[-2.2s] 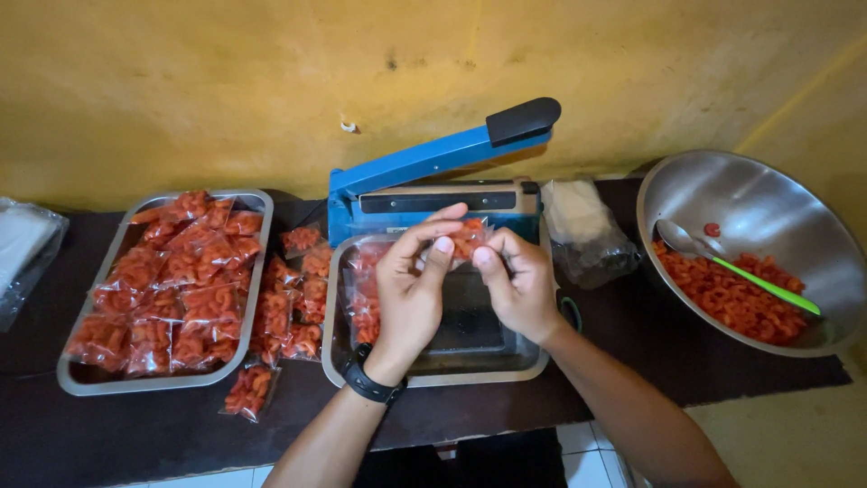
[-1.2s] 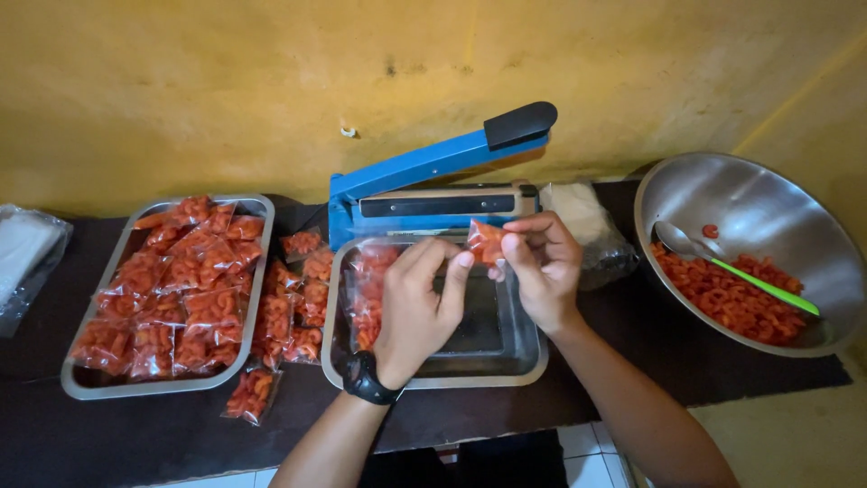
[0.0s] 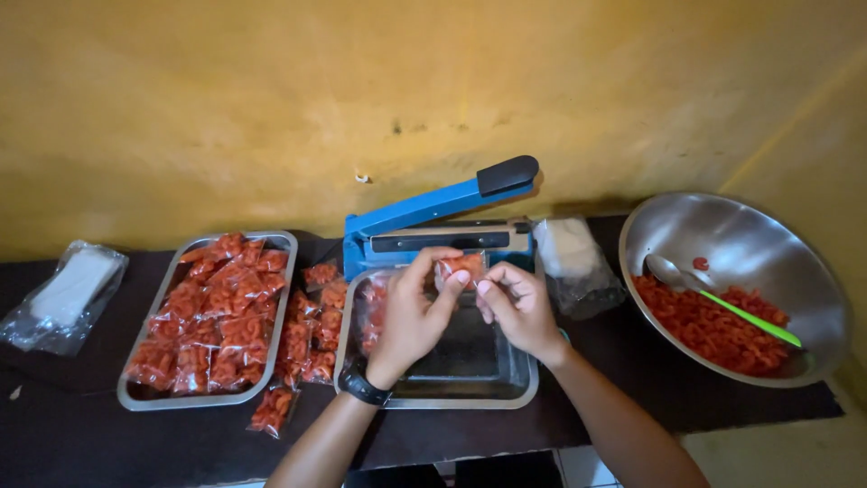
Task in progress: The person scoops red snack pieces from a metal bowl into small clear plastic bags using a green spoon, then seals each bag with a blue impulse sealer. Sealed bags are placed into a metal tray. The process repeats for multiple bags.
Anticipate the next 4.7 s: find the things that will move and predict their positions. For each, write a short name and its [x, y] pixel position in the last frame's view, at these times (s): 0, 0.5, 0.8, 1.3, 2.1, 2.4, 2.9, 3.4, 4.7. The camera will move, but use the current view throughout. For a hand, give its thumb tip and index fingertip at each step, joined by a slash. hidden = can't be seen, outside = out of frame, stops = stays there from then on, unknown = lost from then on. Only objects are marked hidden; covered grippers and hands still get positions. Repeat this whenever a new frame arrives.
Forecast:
small clear bag of red snacks: [462, 268] [461, 270] [463, 277] [470, 268] [450, 250] stops
left hand: [461, 274]/[462, 256] [446, 266]/[453, 258] [449, 271]/[457, 268] [465, 288]/[459, 271] [425, 246]/[436, 222] [424, 255]/[440, 227] [449, 270]/[445, 226] [450, 267]/[442, 224] [455, 198]/[455, 209]
right hand: [477, 282]/[476, 297] [469, 295]/[482, 256] [464, 296]/[472, 261] [485, 277]/[484, 273] [468, 253]/[474, 248] [468, 251]/[470, 247] [466, 252]/[467, 248] [518, 202]/[541, 183] [520, 206]/[521, 196]

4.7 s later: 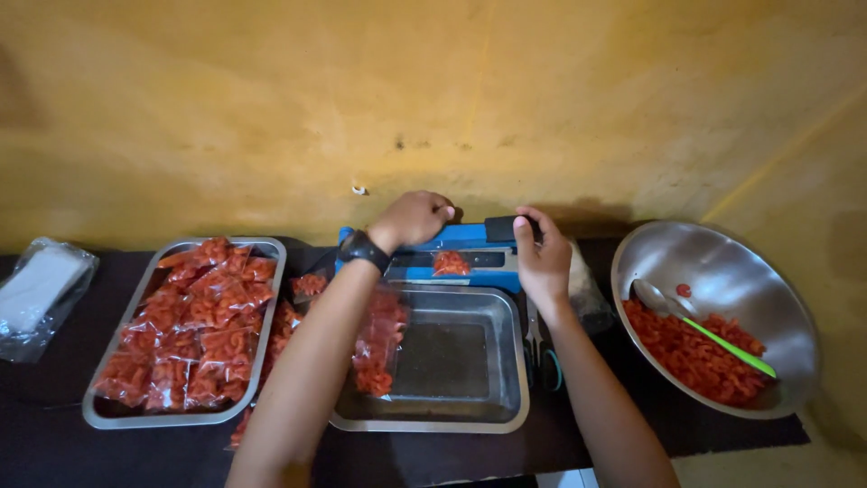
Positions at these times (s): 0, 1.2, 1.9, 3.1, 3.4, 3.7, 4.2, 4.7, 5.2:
blue impulse sealer with black-handled lever: [438, 244] [435, 244] [432, 244] [431, 240] [425, 240] [421, 243] [418, 241] stops
left hand: [454, 207]/[452, 217] [449, 221]/[454, 218] [450, 222]/[455, 218] [453, 214]/[458, 208] [432, 168]/[440, 158] [445, 262]/[444, 230] [435, 270]/[439, 230] [430, 283]/[439, 226] [428, 251]/[443, 223]
right hand: [521, 219]/[521, 209] [516, 213]/[513, 222] [513, 215]/[508, 228] [516, 211]/[492, 212] [514, 210]/[490, 210] [511, 209]/[488, 205] [508, 211]/[480, 204] stops

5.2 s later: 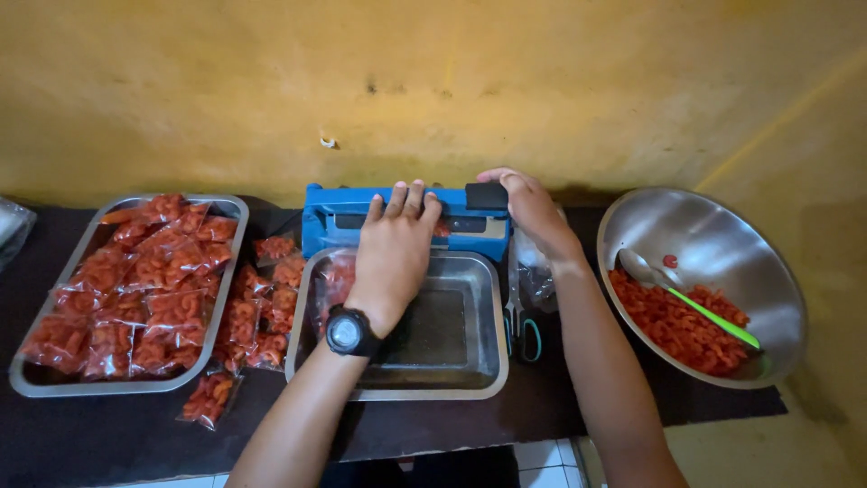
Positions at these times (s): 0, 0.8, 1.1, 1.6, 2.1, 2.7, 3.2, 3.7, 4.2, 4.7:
small clear bag of red snacks: [442, 228] [442, 228] [439, 231] [433, 226] [435, 237] [438, 268] [447, 273] [447, 283] [452, 279] [452, 245]
blue impulse sealer with black-handled lever: [408, 211] [414, 210] [420, 214] [421, 204] [426, 198] stops
left hand: [420, 227]/[436, 197] [421, 221]/[429, 203] [424, 236]/[432, 202] [391, 220]/[390, 187] [411, 260]/[403, 242] [431, 273]/[441, 250] [445, 280]/[429, 228] [451, 280]/[453, 277] [462, 284]/[457, 262] [440, 270]/[420, 240]
right hand: [506, 182]/[473, 177] [459, 229]/[450, 237] [449, 222]/[442, 235] [452, 218]/[441, 232] [456, 235]/[449, 242] [470, 269]/[478, 238] [467, 270]/[464, 261] [454, 283]/[461, 276] [473, 268]/[473, 264] [470, 255]/[485, 243]

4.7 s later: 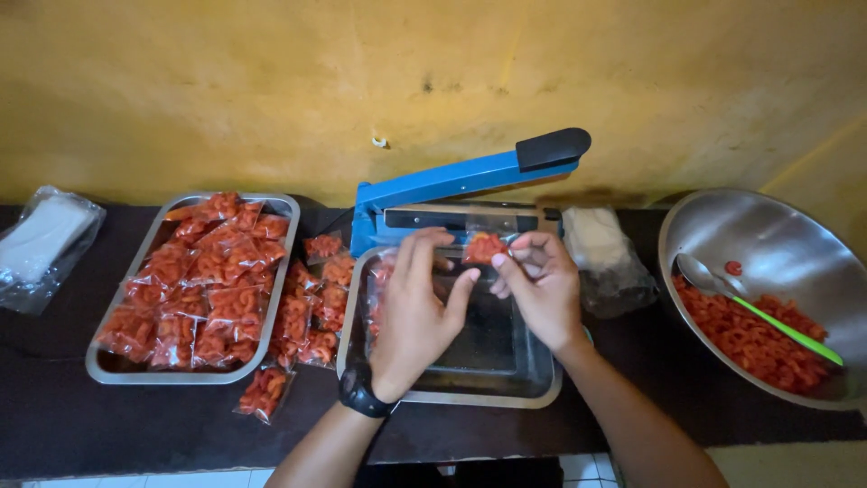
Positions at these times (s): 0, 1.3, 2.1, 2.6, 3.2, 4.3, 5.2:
blue impulse sealer with black-handled lever: [463, 194] [459, 214] stops
left hand: [472, 271]/[453, 241] [432, 258]/[470, 195] [450, 254]/[472, 198] [479, 252]/[463, 199] [486, 249]/[462, 200] [474, 174]/[476, 177] [483, 192]/[481, 187]
right hand: [502, 257]/[517, 245] [497, 239]/[497, 231] [492, 239]/[492, 230] [574, 196]/[573, 202] [556, 172]/[535, 202] [540, 173]/[518, 196] [552, 176]/[521, 185]

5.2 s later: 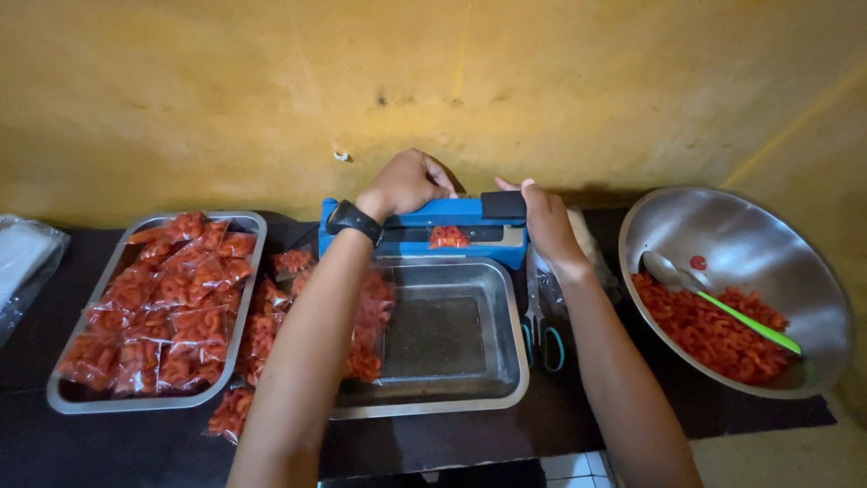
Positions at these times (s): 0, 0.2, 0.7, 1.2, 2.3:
left hand: [456, 197]/[455, 191] [456, 191]/[457, 173] [450, 162]/[453, 186] [461, 202]/[466, 203] [447, 202]/[442, 191]

